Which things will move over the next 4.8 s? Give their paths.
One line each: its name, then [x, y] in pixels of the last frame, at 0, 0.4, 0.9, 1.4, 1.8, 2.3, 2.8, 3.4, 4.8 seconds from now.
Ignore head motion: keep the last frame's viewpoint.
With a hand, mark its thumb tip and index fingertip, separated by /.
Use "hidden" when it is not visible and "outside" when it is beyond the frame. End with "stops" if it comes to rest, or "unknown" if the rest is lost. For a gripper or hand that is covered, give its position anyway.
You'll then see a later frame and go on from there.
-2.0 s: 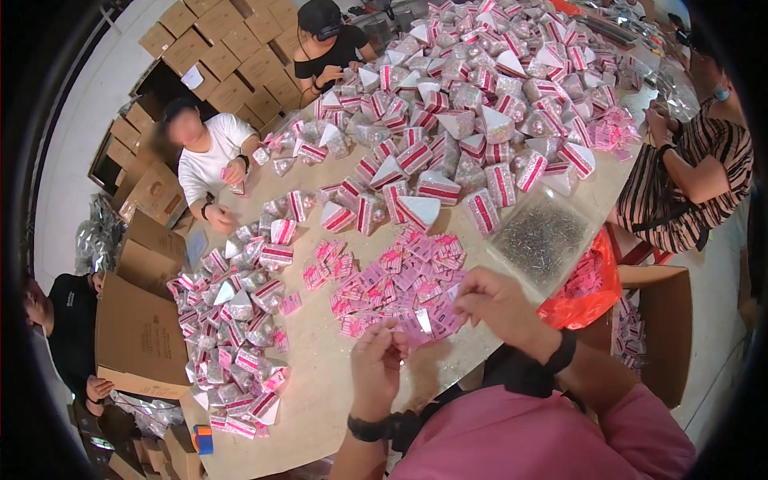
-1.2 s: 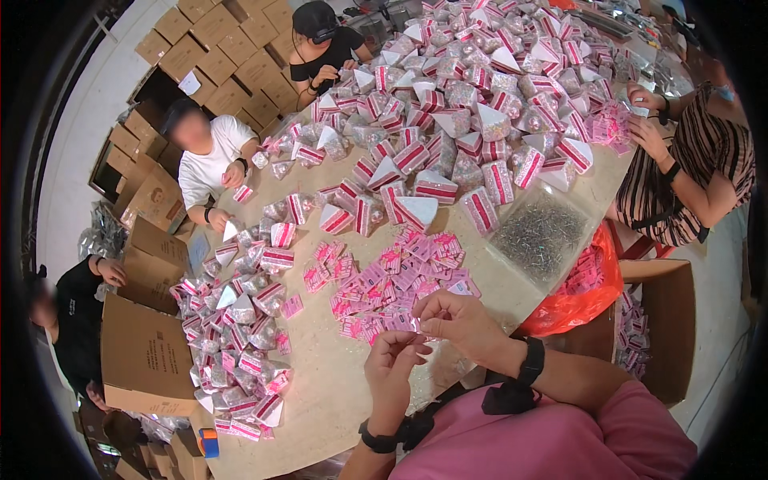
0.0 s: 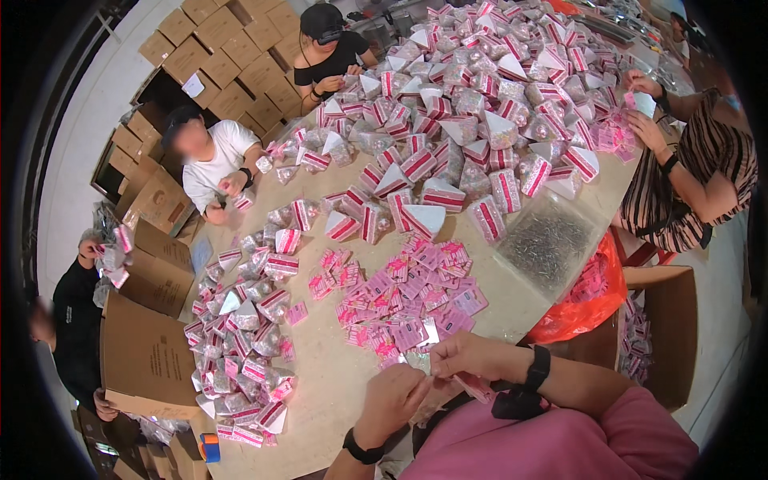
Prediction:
glittery cake-slice ornament: [424, 221] [424, 221] [424, 221] [425, 219] [408, 235] [369, 325] [369, 343] [344, 353] [354, 359]
pink paper hang tag: [474, 386] hidden hidden hidden hidden [492, 366] [492, 369] [485, 372] [388, 383]
left hand: [428, 380]/[421, 379] [425, 358]/[428, 371] [418, 306]/[416, 314] [425, 214]/[407, 226] [411, 233]/[393, 234] [380, 341]/[372, 319] [391, 344]/[361, 325] [319, 356]/[338, 337] [366, 367]/[365, 345]
right hand: [432, 371]/[433, 373] [434, 367]/[432, 355] [462, 347]/[461, 342] [493, 341]/[493, 340] [489, 341]/[487, 339] [471, 350]/[471, 346] [472, 351]/[471, 346] [465, 352]/[463, 348] [396, 361]/[388, 355]

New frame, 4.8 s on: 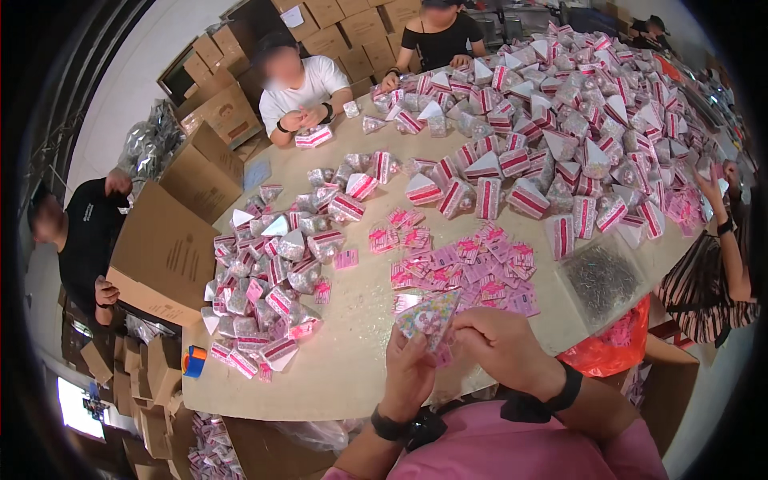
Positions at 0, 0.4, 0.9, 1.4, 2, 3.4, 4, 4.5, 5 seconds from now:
left hand: [421, 333]/[423, 311] [428, 331]/[418, 308] [435, 337]/[409, 307] [435, 339]/[411, 310] [439, 338]/[404, 310] [438, 337]/[416, 313] [439, 336]/[412, 314] [443, 339]/[400, 310] [427, 337]/[410, 310]

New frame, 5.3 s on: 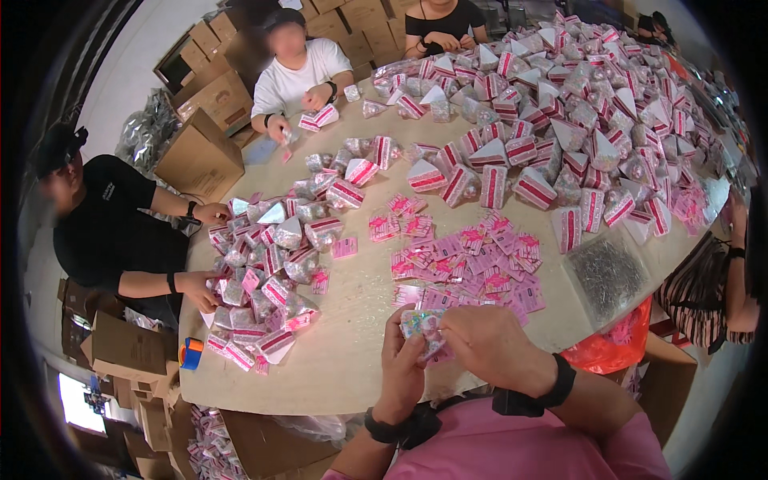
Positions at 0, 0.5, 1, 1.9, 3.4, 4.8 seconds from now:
glittery cake-slice ornament: [422, 328] [421, 329] [423, 330] [323, 349] [393, 323] [382, 331]
pink paper hang tag: [442, 352] [441, 352] [443, 350] hidden [426, 337] hidden
left hand: [416, 332]/[416, 307] [425, 337]/[406, 308] [430, 338]/[409, 309] [318, 360]/[317, 325] [395, 329]/[370, 312] [429, 383]/[438, 384]
right hand: [449, 332]/[449, 329] [449, 338]/[451, 332] [452, 340]/[450, 329] [340, 329]/[342, 327] [433, 317]/[437, 322] [434, 384]/[431, 370]

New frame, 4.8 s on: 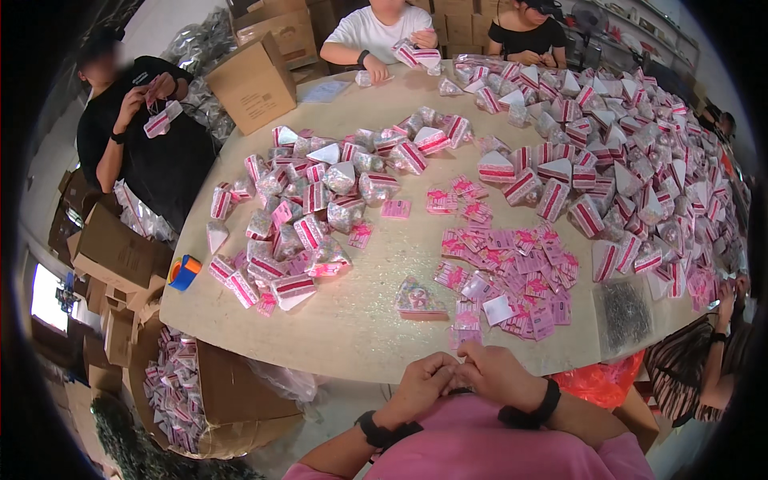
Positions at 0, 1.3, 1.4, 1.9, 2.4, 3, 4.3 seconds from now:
glittery cake-slice ornament: [419, 301] [419, 301] [419, 301] [420, 299] [424, 305] [400, 300] [412, 304]
left hand: [453, 368]/[460, 370] [459, 375]/[458, 385] [458, 375]/[458, 385] [426, 310]/[404, 276] [442, 323]/[401, 274] [437, 313]/[369, 264] [438, 318]/[386, 266]
right hand: [460, 370]/[461, 355] [463, 386]/[466, 378] [465, 388]/[468, 380] [472, 373]/[476, 369] [467, 340]/[466, 330] [437, 325]/[435, 314] [446, 314]/[444, 308]

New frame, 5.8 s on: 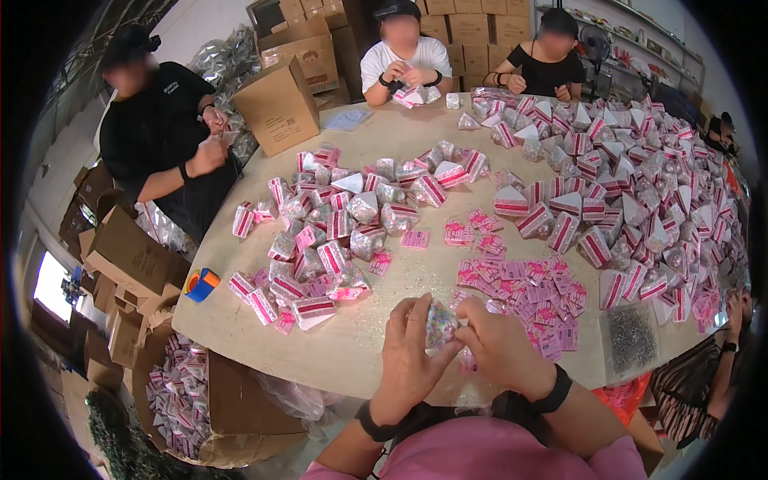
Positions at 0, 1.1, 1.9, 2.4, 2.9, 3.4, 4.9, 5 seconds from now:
glittery cake-slice ornament: [440, 325] [355, 287] stops
left hand: [455, 343]/[428, 296] [368, 299]/[348, 264] [480, 353]/[481, 320] [469, 336]/[461, 304] [478, 334]/[472, 305] [490, 346]/[481, 304] [492, 385]/[492, 380] [492, 385]/[492, 380]
right hand: [459, 332]/[466, 325] [605, 330]/[603, 326] [631, 343]/[632, 336] [641, 335]/[638, 337] [637, 325]/[636, 323] [556, 342]/[551, 334] [502, 384]/[502, 374] [502, 385]/[502, 375]

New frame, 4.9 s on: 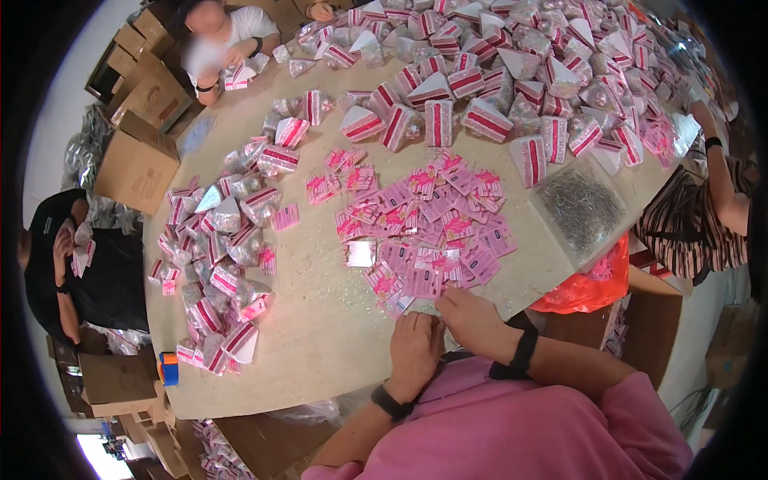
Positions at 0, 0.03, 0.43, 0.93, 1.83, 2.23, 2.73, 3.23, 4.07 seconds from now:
pink paper hang tag: hidden hidden hidden hidden [434, 277] [432, 273] [435, 281] [458, 357] [458, 352]
left hand: [440, 326]/[434, 323] [440, 326]/[434, 323] [440, 325]/[433, 322] [400, 284]/[391, 285] [423, 290]/[434, 264] [421, 298]/[421, 273] [417, 292]/[412, 297] [434, 333]/[442, 282] [424, 303]/[420, 308]
right hand: [450, 321]/[445, 310] [450, 321]/[444, 311] [446, 316]/[443, 309] [459, 309]/[456, 305] [450, 268]/[452, 263] [444, 274]/[442, 272] [442, 277]/[431, 273] [430, 314]/[430, 321] [432, 313]/[426, 300]

